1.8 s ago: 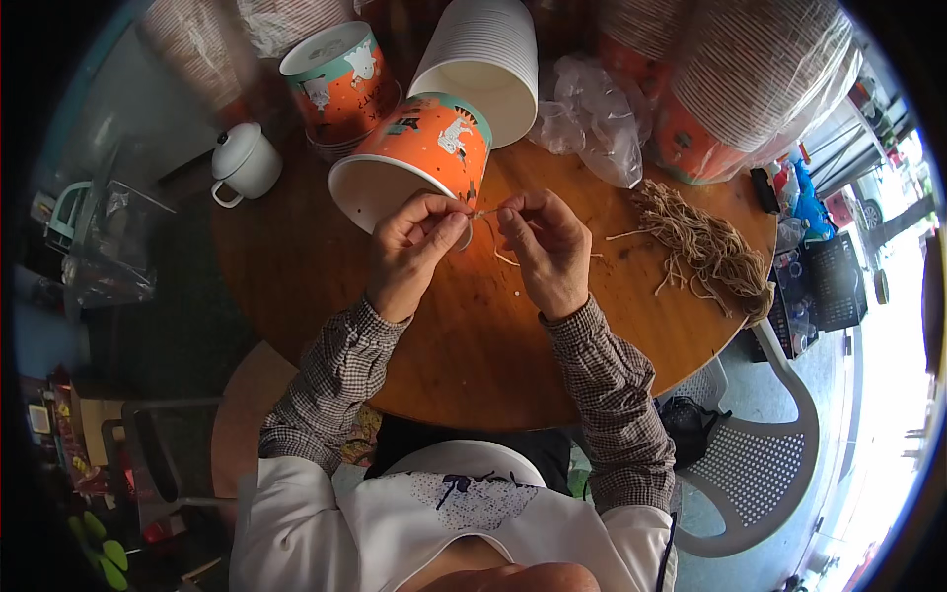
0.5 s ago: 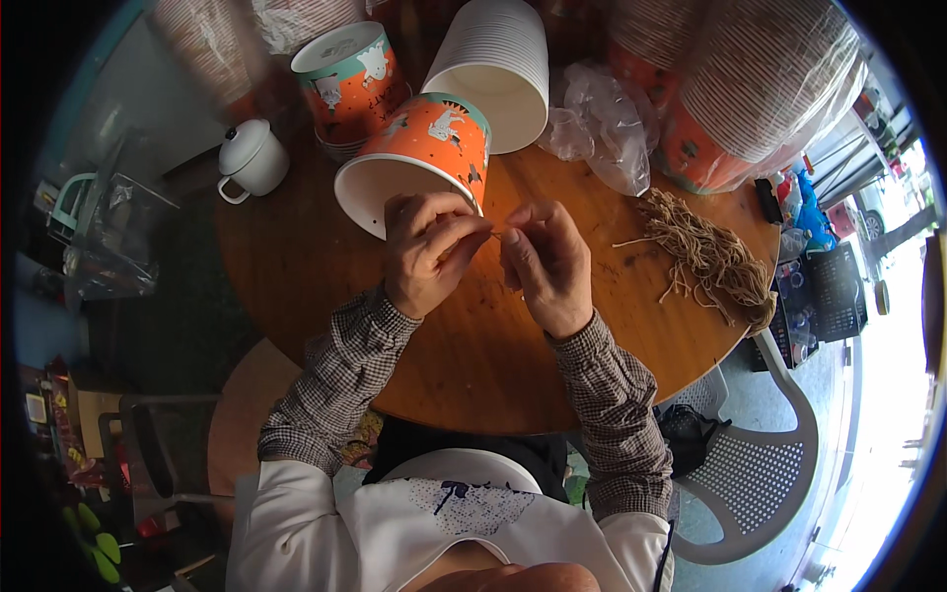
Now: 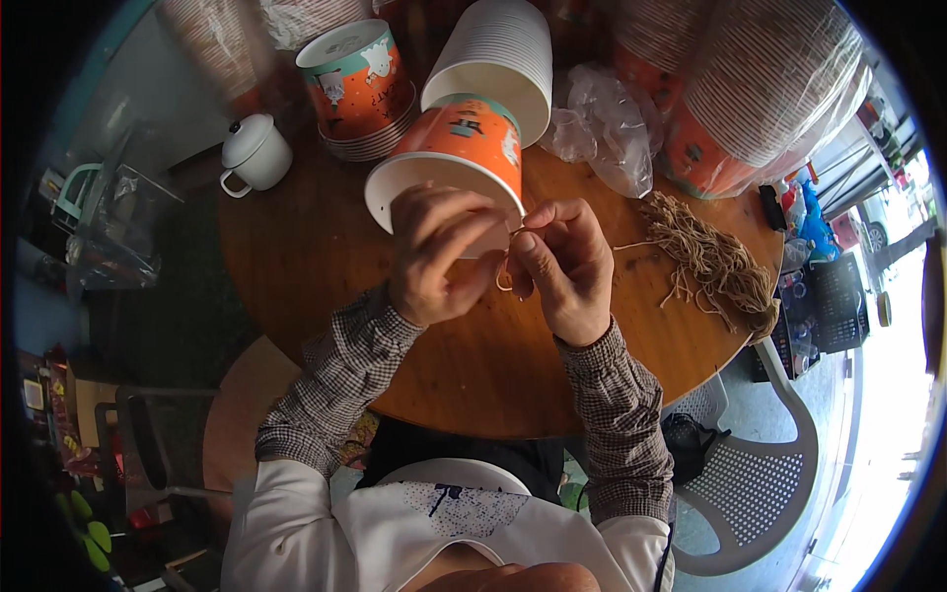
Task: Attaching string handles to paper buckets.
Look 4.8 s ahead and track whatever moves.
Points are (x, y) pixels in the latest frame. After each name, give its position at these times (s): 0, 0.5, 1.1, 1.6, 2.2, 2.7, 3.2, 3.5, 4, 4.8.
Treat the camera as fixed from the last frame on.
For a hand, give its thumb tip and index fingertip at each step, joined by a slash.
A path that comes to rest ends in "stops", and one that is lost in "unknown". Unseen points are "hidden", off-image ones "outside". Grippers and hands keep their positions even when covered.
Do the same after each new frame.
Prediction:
orange printed paper bucket: (451, 166) (466, 169) (421, 155) (428, 158) (464, 154) (491, 167) (482, 164) stops
tan twine string: (506, 259) (518, 266) (483, 246) (480, 256) (521, 288) (561, 229) (492, 235) (508, 224) (498, 233) (479, 213)
left hand: (489, 248)/(500, 216) (506, 223)/(511, 205) (461, 191)/(471, 176) (477, 205)/(485, 193) (510, 226)/(520, 212) (493, 235)/(496, 241) (494, 232)/(495, 221) (452, 191)/(463, 199) (488, 222)/(475, 221) (469, 206)/(464, 205)
right hand: (524, 236)/(532, 220) (526, 238)/(533, 223) (518, 316)/(509, 301) (489, 335)/(479, 325) (552, 264)/(547, 248) (626, 192)/(620, 184) (504, 232)/(508, 215) (515, 227)/(516, 229) (506, 238)/(509, 234) (493, 213)/(495, 213)

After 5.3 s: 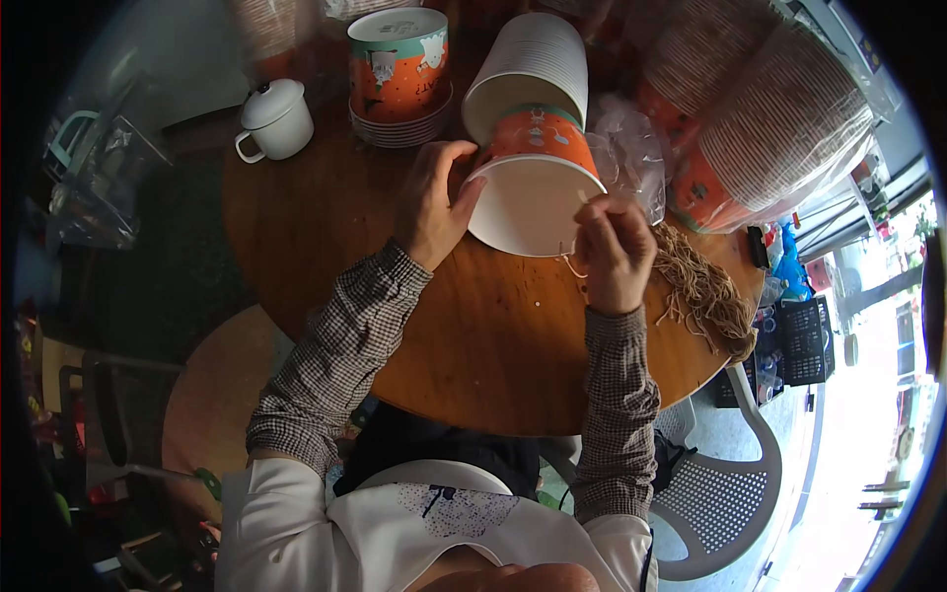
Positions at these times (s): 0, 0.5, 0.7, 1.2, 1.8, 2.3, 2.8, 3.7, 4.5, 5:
orange printed paper bucket: (534, 178) (505, 175) (504, 156) (504, 153) (523, 168) (502, 156) (524, 165) (525, 167) (506, 165) (503, 168)
tan twine string: (574, 259) (584, 247) (550, 260) (550, 268) (520, 251) (505, 236) (518, 257) (520, 258) (518, 262) (516, 230)
left hand: (482, 178)/(474, 145) (445, 165)/(460, 154) (447, 169)/(467, 163) (463, 169)/(464, 148) (480, 183)/(478, 167) (505, 186)/(503, 176) (521, 222)/(516, 200) (523, 234)/(522, 215) (510, 216)/(514, 207) (501, 217)/(498, 211)
right hand: (595, 207)/(591, 206) (682, 207)/(677, 204) (601, 210)/(603, 206) (572, 214)/(575, 210) (535, 232)/(541, 224) (518, 238)/(521, 231) (539, 226)/(539, 225) (532, 223)/(534, 222) (529, 223)/(534, 221) (524, 229)/(521, 227)

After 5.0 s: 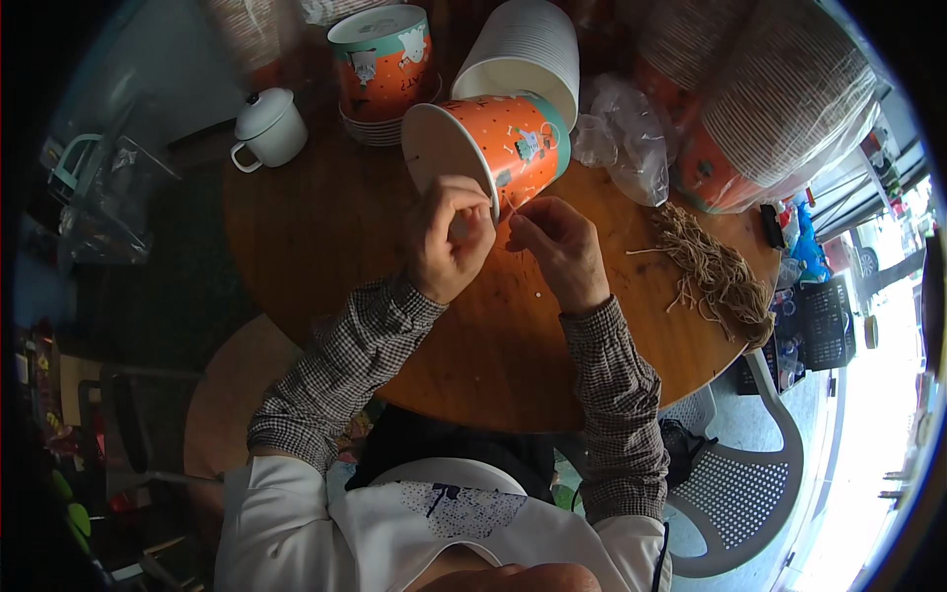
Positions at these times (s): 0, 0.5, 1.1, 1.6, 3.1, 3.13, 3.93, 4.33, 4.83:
orange printed paper bucket: (485, 155) (483, 151) (491, 157) (499, 188) (516, 205) (518, 204) (505, 192) (498, 176) (489, 158)
tan twine string: (507, 219) (510, 218) (520, 204) (534, 189) (526, 197) (527, 196) (545, 188) (518, 208) (476, 188)
left hand: (489, 206)/(484, 201) (490, 180)/(499, 175) (508, 193)/(516, 184) (527, 175)/(530, 179) (524, 188)/(535, 189) (524, 188)/(535, 190) (523, 208)/(523, 199) (501, 208)/(504, 199) (460, 187)/(461, 177)
right hand: (517, 218)/(515, 216) (521, 223)/(516, 209) (534, 218)/(529, 199) (540, 201)/(562, 183) (576, 184)/(578, 165) (573, 187)/(574, 167) (586, 179)/(589, 171) (536, 206)/(532, 208) (502, 188)/(497, 192)

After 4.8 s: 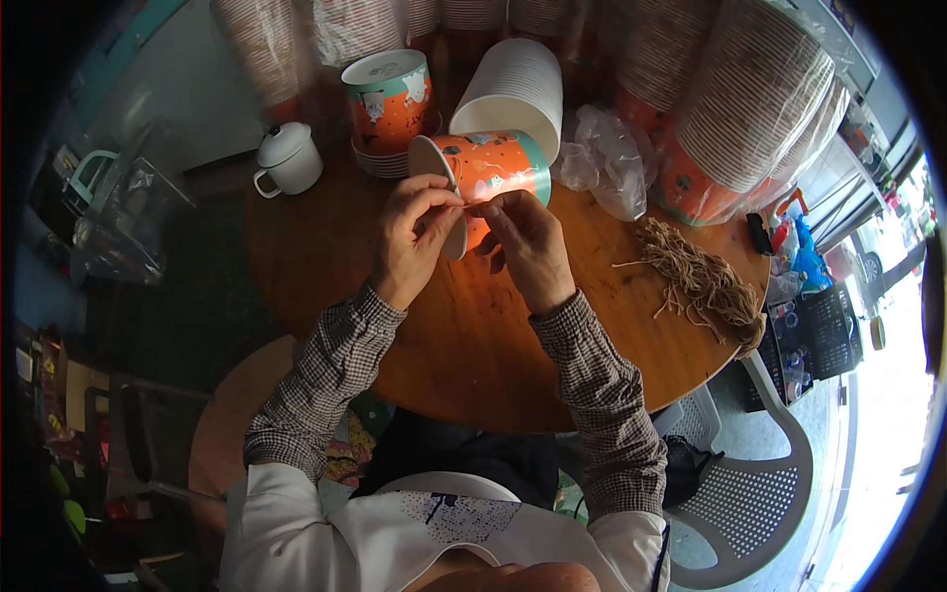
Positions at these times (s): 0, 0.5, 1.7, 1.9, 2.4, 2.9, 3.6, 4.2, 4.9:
orange printed paper bucket: (481, 182) (468, 218) (434, 324) (443, 317) (481, 272) (480, 318) (445, 320) (446, 294) (480, 315)
tan twine string: (471, 207) (461, 191) (525, 225) (519, 225) (532, 227) (547, 267) (469, 312) (472, 314) (501, 339)
left hand: (457, 207)/(457, 198) (451, 210)/(454, 190) (528, 215)/(544, 200) (540, 205)/(558, 188) (547, 204)/(553, 196) (538, 262)/(555, 242) (469, 282)/(432, 274) (465, 305)/(487, 290) (476, 335)/(483, 325)
right hand: (492, 207)/(489, 211) (495, 179)/(493, 180) (570, 208)/(554, 211) (571, 211)/(551, 210) (562, 235)/(551, 231) (589, 262)/(574, 255) (494, 331)/(491, 320) (485, 323)/(485, 312) (549, 306)/(551, 296)

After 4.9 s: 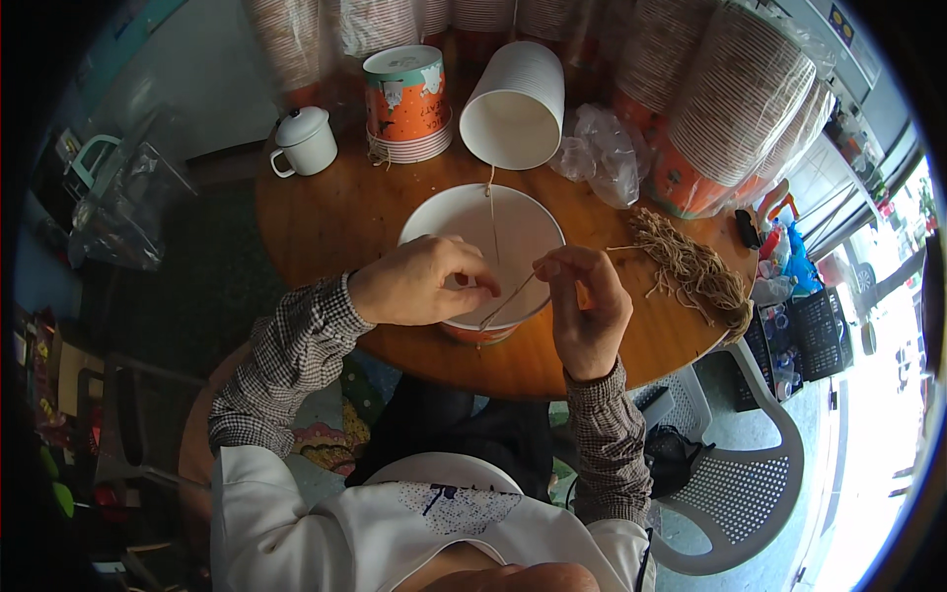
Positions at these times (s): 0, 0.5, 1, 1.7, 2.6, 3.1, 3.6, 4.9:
orange printed paper bucket: (482, 263) (482, 263) (482, 263) (482, 263) (502, 234) (503, 233) (516, 237) (516, 240)
tan twine string: (511, 293) (513, 272) (515, 266) (525, 282) (510, 244) (509, 248) (513, 241) (514, 241)
left hand: (487, 292)/(493, 284) (514, 313)/(519, 302) (524, 312)/(529, 300) (515, 278)/(518, 280) (474, 231)/(475, 242) (485, 266)/(501, 272) (497, 270)/(507, 275) (492, 261)/(498, 268)
right hand: (553, 265)/(555, 255) (544, 273)/(546, 264) (548, 276)/(553, 264) (560, 273)/(561, 263) (538, 258)/(540, 247) (519, 301)/(516, 284) (520, 279)/(516, 259) (521, 263)/(522, 252)

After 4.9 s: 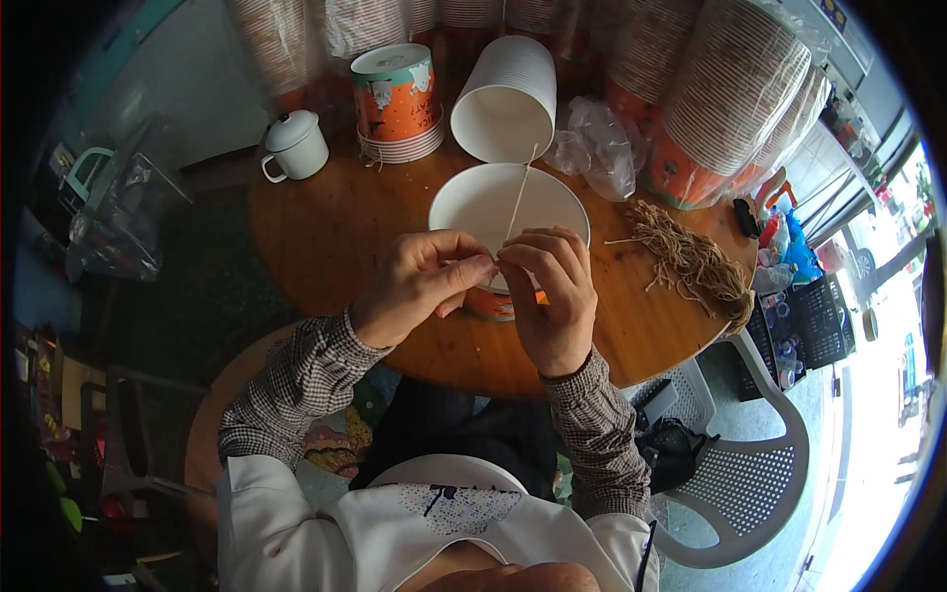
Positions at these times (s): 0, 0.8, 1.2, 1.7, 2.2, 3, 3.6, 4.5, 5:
orange printed paper bucket: (507, 240) (507, 242) (504, 242) (502, 241) (498, 242) (497, 245) (484, 224) (396, 72) (392, 87)
tan twine string: (507, 240) (505, 247) (505, 258) (517, 250) (516, 245) (543, 240) (418, 105) stops
left hand: (485, 261)/(491, 268) (477, 249)/(494, 263) (485, 285)/(486, 272) (478, 299)/(474, 293) (472, 279)/(467, 253) (479, 287)/(476, 280) (466, 279)/(469, 268) (366, 105)/(365, 109) (381, 149)/(383, 154)
right hand: (515, 263)/(515, 251) (507, 274)/(518, 255) (520, 273)/(527, 262) (529, 257)/(537, 247) (518, 259)/(518, 242) (584, 239)/(576, 207) (561, 278)/(554, 263) (544, 205)/(541, 193) (557, 201)/(558, 192)

